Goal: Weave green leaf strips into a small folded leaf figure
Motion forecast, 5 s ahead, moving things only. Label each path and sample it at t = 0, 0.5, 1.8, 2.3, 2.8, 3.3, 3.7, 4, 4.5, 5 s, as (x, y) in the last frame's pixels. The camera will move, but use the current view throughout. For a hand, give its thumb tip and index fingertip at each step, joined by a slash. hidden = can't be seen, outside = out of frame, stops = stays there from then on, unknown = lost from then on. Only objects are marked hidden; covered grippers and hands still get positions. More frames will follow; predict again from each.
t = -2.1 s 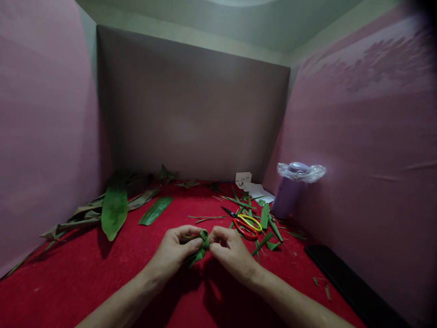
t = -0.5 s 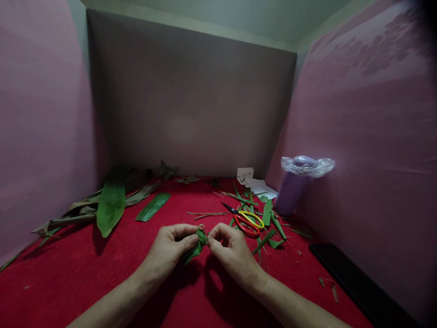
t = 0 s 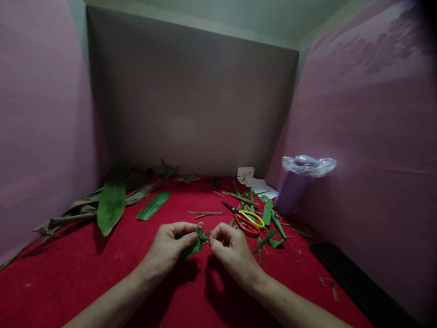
left hand: (203, 235)/(204, 231) (204, 234)/(203, 232) (203, 232)/(203, 234) (202, 240)/(200, 234) (200, 241)/(202, 236) (203, 241)/(203, 237) (204, 241)/(200, 236) (202, 240)/(196, 237) (202, 241)/(198, 234) (204, 242)/(202, 238)

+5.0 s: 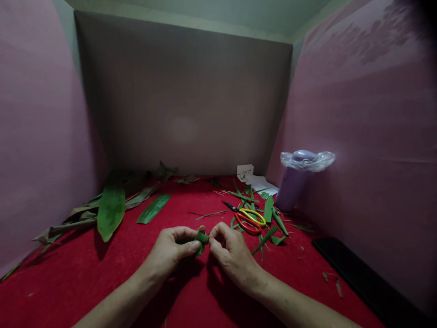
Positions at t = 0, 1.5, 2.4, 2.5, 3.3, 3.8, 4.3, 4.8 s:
folded green leaf figure: (200, 241) (197, 246) (199, 244) (198, 244) (198, 250) (198, 248) (198, 247) (195, 254)
left hand: (205, 244)/(202, 239) (205, 240)/(199, 244) (206, 251)/(203, 247) (205, 251)/(203, 246) (202, 254)/(202, 245) (203, 253)/(203, 242) (203, 252)/(202, 244) (207, 246)/(200, 244)

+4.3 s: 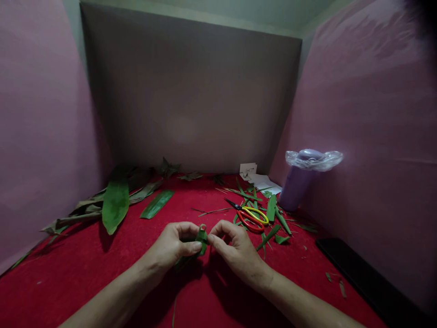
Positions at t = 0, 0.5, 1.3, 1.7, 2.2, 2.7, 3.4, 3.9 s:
folded green leaf figure: (201, 242) (198, 250) (197, 249) (197, 246) (197, 248) (193, 246) (195, 249) (194, 246)
left hand: (206, 247)/(206, 240) (210, 242)/(203, 240) (205, 240)/(200, 240) (205, 236)/(199, 236) (207, 237)/(202, 239) (205, 233)/(198, 238) (207, 236)/(200, 243) (203, 232)/(196, 242)
right hand: (210, 236)/(214, 244) (210, 239)/(215, 247) (209, 236)/(212, 246) (209, 236)/(210, 244) (211, 237)/(213, 245) (216, 224)/(212, 239) (212, 232)/(215, 244) (214, 228)/(214, 238)

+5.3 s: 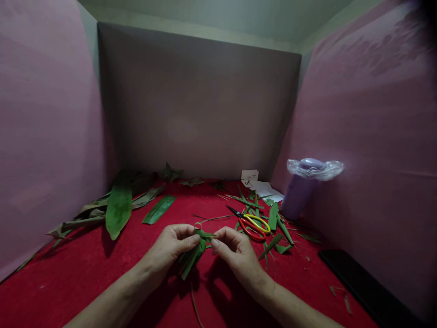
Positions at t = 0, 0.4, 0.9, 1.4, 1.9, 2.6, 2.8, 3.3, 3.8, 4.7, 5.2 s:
folded green leaf figure: (197, 249) (200, 248) (202, 246) (204, 239) (207, 242) (208, 249) (209, 248) (209, 250) (209, 251) (207, 254) (204, 250)
left hand: (204, 236)/(201, 242) (206, 240)/(204, 243) (205, 234)/(204, 228) (209, 241)/(209, 228) (213, 245)/(216, 229) (211, 238)/(218, 231) (211, 237)/(217, 230) (213, 240)/(220, 234) (206, 233)/(217, 240) (212, 243)/(214, 244) (208, 236)/(207, 238)

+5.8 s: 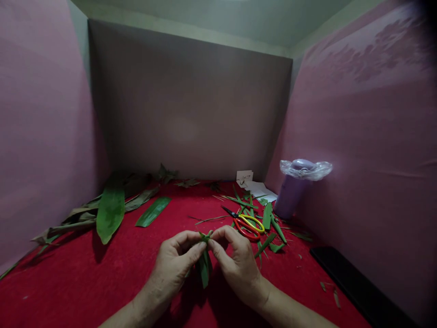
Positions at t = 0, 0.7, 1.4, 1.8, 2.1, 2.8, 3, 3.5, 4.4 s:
left hand: (209, 244)/(208, 241) (210, 247)/(206, 250) (202, 236)/(195, 245) (202, 236)/(195, 245) (202, 237)/(197, 245) (204, 238)/(200, 246) (204, 237)/(200, 245) (204, 238)/(203, 245) (208, 241)/(204, 248)
right hand: (212, 241)/(212, 246) (213, 242)/(213, 248) (216, 236)/(210, 236) (215, 238)/(209, 235) (216, 236)/(212, 238) (215, 239)/(210, 245) (217, 237)/(211, 236) (212, 244)/(207, 249) (210, 239)/(209, 240)

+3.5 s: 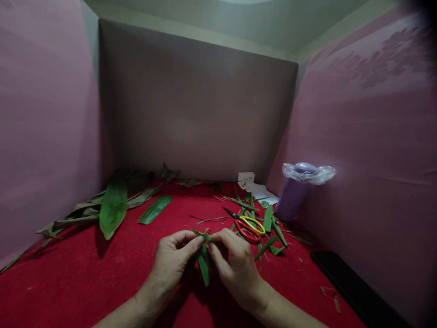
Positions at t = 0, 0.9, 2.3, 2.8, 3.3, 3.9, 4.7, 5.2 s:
folded green leaf figure: (203, 252) (204, 255) (205, 259) (203, 258) (203, 259) (203, 260) (205, 263) (210, 265)
left hand: (206, 237)/(205, 244) (210, 240)/(206, 247) (210, 242)/(206, 248) (208, 241)/(203, 249) (209, 242)/(202, 250) (209, 242)/(203, 249) (211, 246)/(208, 250) (215, 250)/(211, 255)
right hand: (214, 243)/(209, 248) (211, 238)/(211, 239) (210, 242)/(208, 244) (207, 246)/(207, 243) (206, 248)/(207, 246) (206, 248)/(208, 244) (209, 247)/(212, 245) (212, 250)/(213, 248)

